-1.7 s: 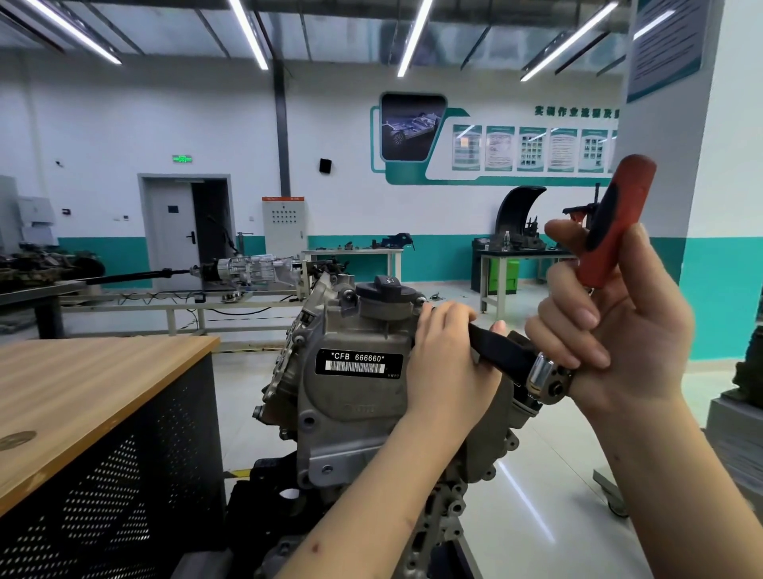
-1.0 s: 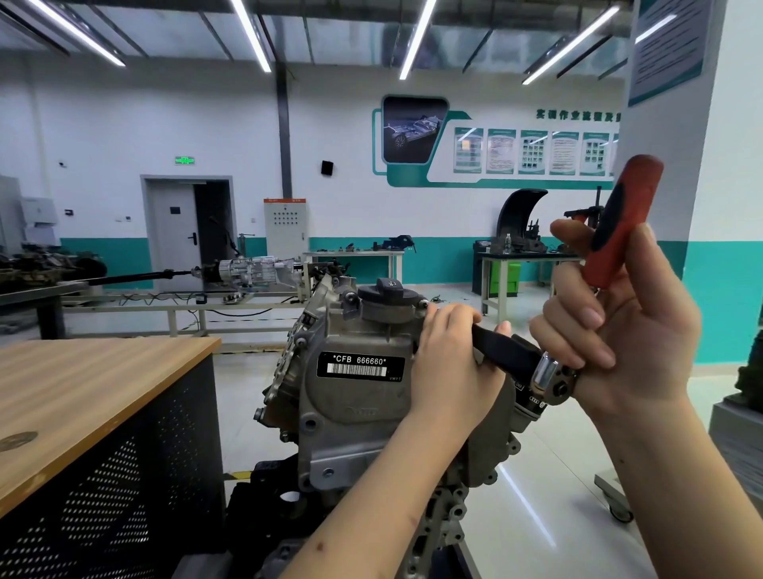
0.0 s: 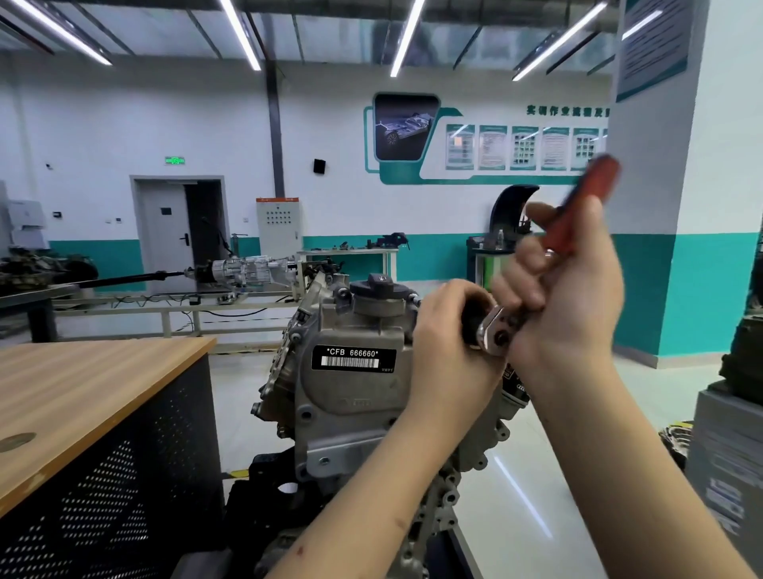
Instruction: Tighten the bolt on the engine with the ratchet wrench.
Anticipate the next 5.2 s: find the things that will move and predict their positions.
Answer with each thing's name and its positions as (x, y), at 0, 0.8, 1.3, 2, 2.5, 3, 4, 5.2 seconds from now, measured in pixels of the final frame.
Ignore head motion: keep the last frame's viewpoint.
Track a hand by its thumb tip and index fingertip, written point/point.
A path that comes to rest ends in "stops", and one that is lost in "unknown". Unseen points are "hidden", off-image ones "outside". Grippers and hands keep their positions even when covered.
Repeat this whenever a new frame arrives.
red-handled ratchet wrench with black extension: (551, 253) (566, 252) (553, 264) (537, 254) (542, 258) (530, 243) (472, 250) (498, 247)
left hand: (500, 323)/(496, 313) (499, 324)/(505, 317) (493, 318)/(496, 310) (469, 324)/(480, 330) (466, 319)/(482, 307) (481, 328)/(485, 305) (474, 338)/(483, 314) (480, 332)/(483, 338)
right hand: (572, 190)/(524, 210) (551, 230)/(539, 228) (545, 233)/(526, 249) (505, 238)/(491, 257) (515, 242)/(504, 259) (497, 230)/(488, 252) (447, 258)/(425, 268) (472, 241)/(466, 277)

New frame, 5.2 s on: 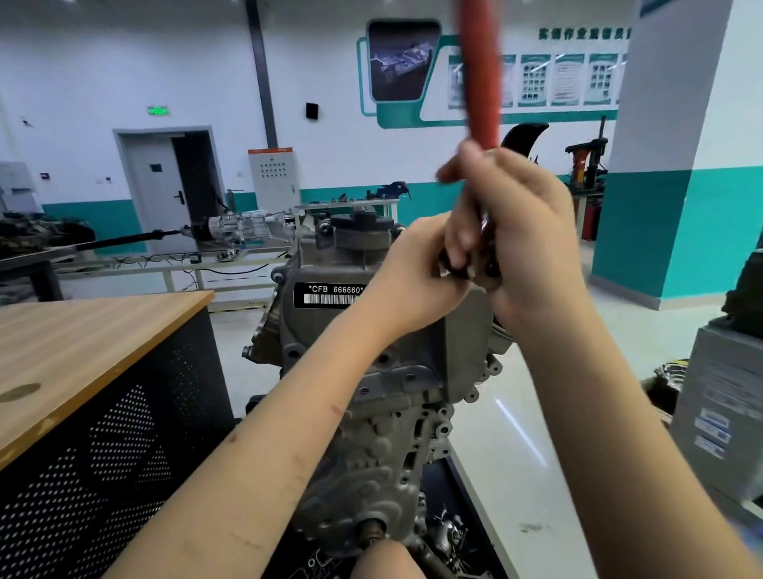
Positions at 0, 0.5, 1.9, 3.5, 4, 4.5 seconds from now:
red-handled ratchet wrench with black extension: (484, 155) (454, 180) (438, 177) (417, 180) (535, 189) (436, 180)
left hand: (468, 260)/(470, 264) (454, 271)/(463, 271) (458, 271)/(455, 249) unknown
right hand: (451, 144)/(443, 186) (437, 163)/(425, 224) (392, 165)/(398, 214) (374, 177)/(382, 234) (511, 149)/(469, 190) (384, 162)/(392, 225)

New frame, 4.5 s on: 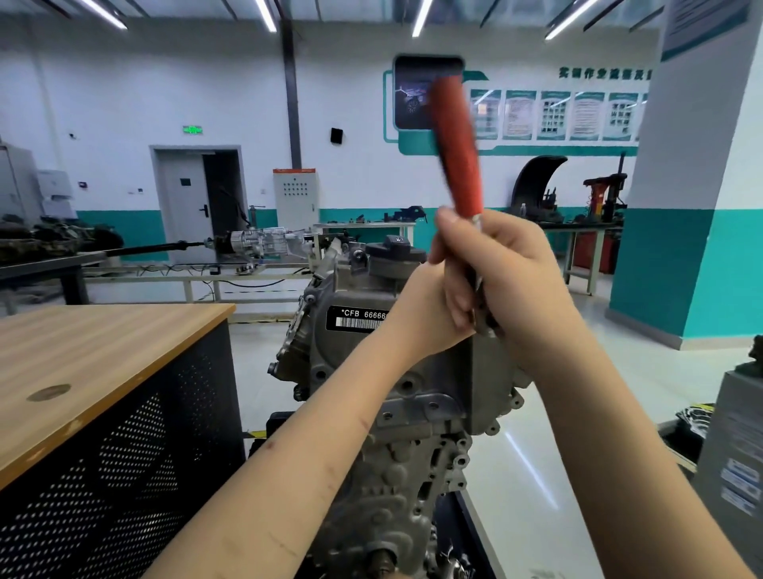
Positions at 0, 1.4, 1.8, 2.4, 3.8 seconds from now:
red-handled ratchet wrench with black extension: (475, 220) (569, 227) (547, 215) (515, 223) (598, 248)
left hand: (467, 312)/(467, 283) (489, 292)/(490, 295) (485, 288)/(484, 294) (481, 298)/(483, 304) (491, 299)/(493, 295)
right hand: (432, 204)/(438, 262) (524, 205)/(508, 244) (504, 191)/(487, 235) (469, 227)/(461, 260) (574, 215)/(542, 238)

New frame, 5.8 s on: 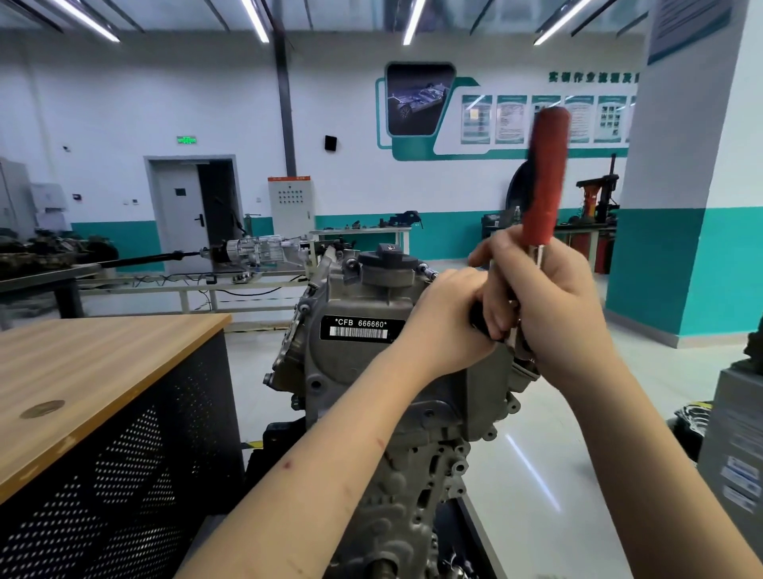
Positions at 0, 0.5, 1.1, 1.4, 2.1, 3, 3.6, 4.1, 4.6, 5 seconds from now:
red-handled ratchet wrench with black extension: (535, 247) (598, 268) (527, 241) (595, 258) (554, 228) (552, 234) (562, 246) (556, 254) (653, 308) outside
left hand: (483, 312)/(490, 320) (498, 308)/(495, 298) (491, 306)/(493, 313) (494, 298)/(489, 297) (492, 298)/(490, 303) (486, 302)/(483, 304) (497, 299)/(480, 305) (488, 296)/(475, 310) (542, 324)/(519, 340) (584, 396)/(589, 353)
right hand: (491, 231)/(476, 267) (577, 232)/(548, 254) (482, 220)/(481, 250) (582, 219)/(544, 245) (524, 192)/(513, 232) (518, 207)/(509, 242) (536, 211)/(518, 250) (518, 218)/(512, 265) (626, 268)/(600, 316) outside

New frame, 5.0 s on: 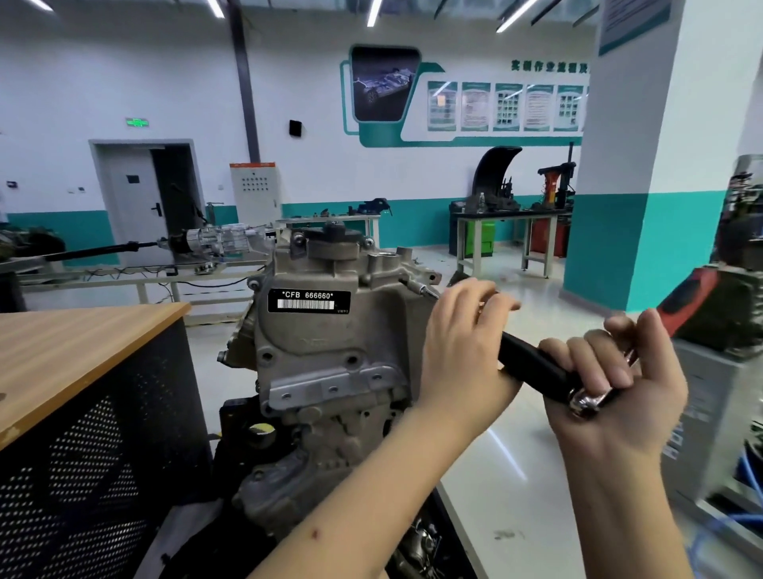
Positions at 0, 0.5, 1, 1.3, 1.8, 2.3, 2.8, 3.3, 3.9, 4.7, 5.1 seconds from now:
red-handled ratchet wrench with black extension: (632, 356) (638, 439) (623, 481) (590, 512) (552, 539) (530, 544) (500, 553) (480, 544) (482, 545) (505, 545) (515, 548)
left hand: (503, 348)/(506, 310) (417, 361)/(425, 366) (425, 411)/(436, 416) (414, 447)/(424, 453) (408, 474)/(420, 478) (407, 461)/(417, 470) (422, 453)/(433, 462) (408, 453)/(418, 462) (411, 452)/(420, 459) (415, 445)/(420, 451) (412, 450)/(425, 454)
right hand: (643, 304)/(623, 332) (649, 393)/(633, 414) (627, 439)/(613, 457) (591, 474)/(578, 489) (539, 483)/(528, 506) (489, 538)/(479, 527) (463, 566)/(459, 520) (439, 559)/(446, 535) (442, 554)/(436, 519) (448, 539)/(436, 514) (467, 524)/(457, 528)

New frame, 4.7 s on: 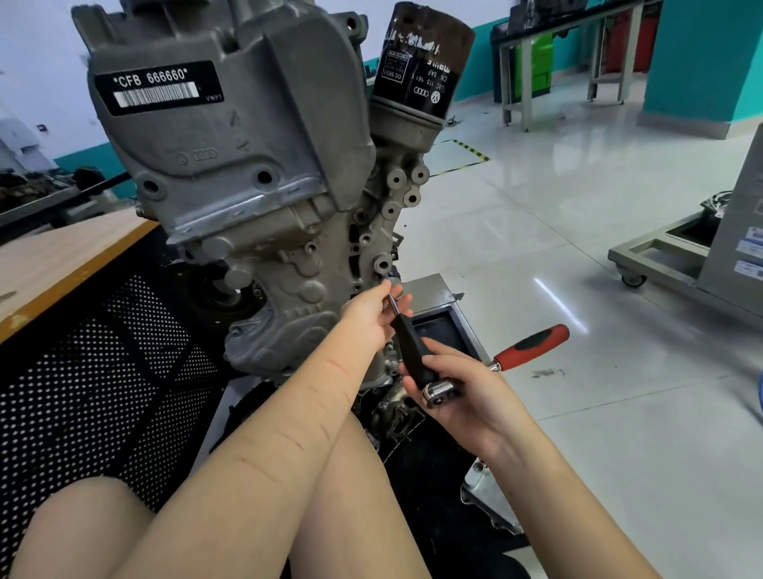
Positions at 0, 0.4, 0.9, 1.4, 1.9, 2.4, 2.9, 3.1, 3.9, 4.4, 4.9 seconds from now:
red-handled ratchet wrench with black extension: (491, 368) (499, 369) (501, 370) (495, 361) (455, 350) (477, 340) (489, 351) (495, 364) (452, 343) (476, 300) (452, 322)
left hand: (393, 283)/(396, 287) (390, 288)/(402, 290) (390, 288)/(403, 290) (388, 288)/(404, 289) (385, 286)/(402, 289) (386, 279)/(400, 279) (389, 280)/(403, 282) (384, 279)/(402, 277) (409, 301)/(415, 313) (406, 301)/(436, 311) (421, 316)/(438, 327)
right hand: (413, 365)/(404, 343) (428, 347)/(413, 350) (426, 346)/(408, 344) (421, 349)/(413, 342) (410, 358)/(394, 342) (408, 345)/(406, 332) (413, 342)/(411, 334) (420, 331)/(405, 331) (392, 353)/(419, 329) (414, 317)/(443, 296) (411, 356)/(432, 295)

